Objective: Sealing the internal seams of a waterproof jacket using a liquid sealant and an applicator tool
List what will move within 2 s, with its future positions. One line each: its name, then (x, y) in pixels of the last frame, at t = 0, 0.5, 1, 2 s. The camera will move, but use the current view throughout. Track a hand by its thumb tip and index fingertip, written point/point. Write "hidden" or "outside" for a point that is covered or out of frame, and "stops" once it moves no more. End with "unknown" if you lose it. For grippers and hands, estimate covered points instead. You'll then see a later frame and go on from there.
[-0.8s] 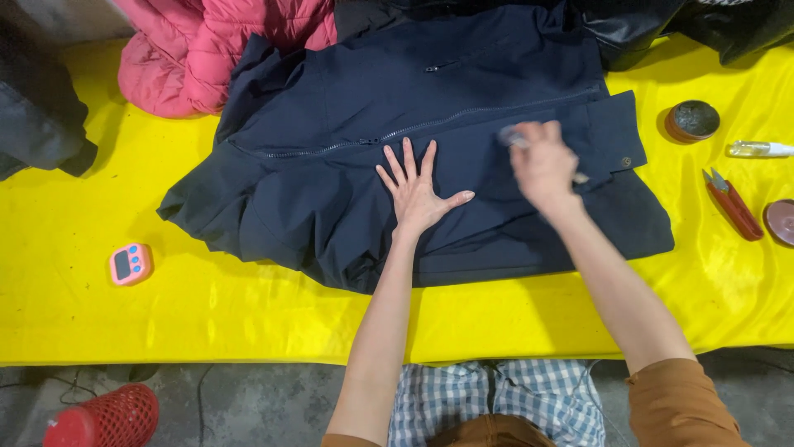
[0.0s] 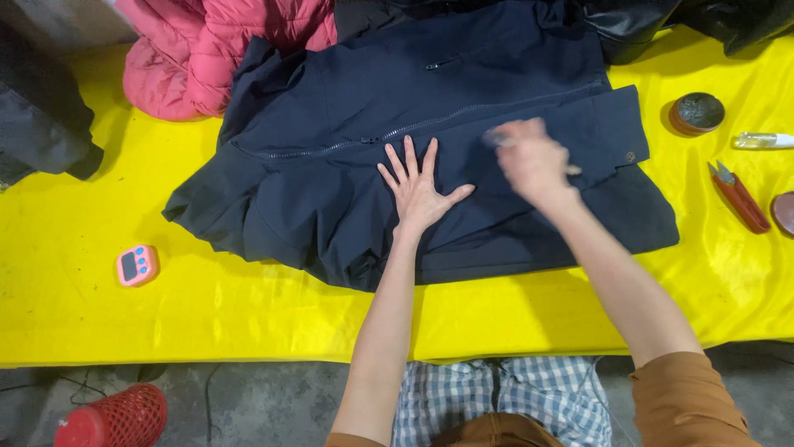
small applicator brush: (524, 149) (500, 195) (510, 186) (602, 151)
left hand: (475, 190)/(435, 138) (450, 144)/(442, 124) (482, 114)/(480, 116) (512, 87)/(510, 95)
right hand: (503, 150)/(502, 133) (483, 200)/(478, 180) (487, 187)/(489, 167) (586, 140)/(593, 125)

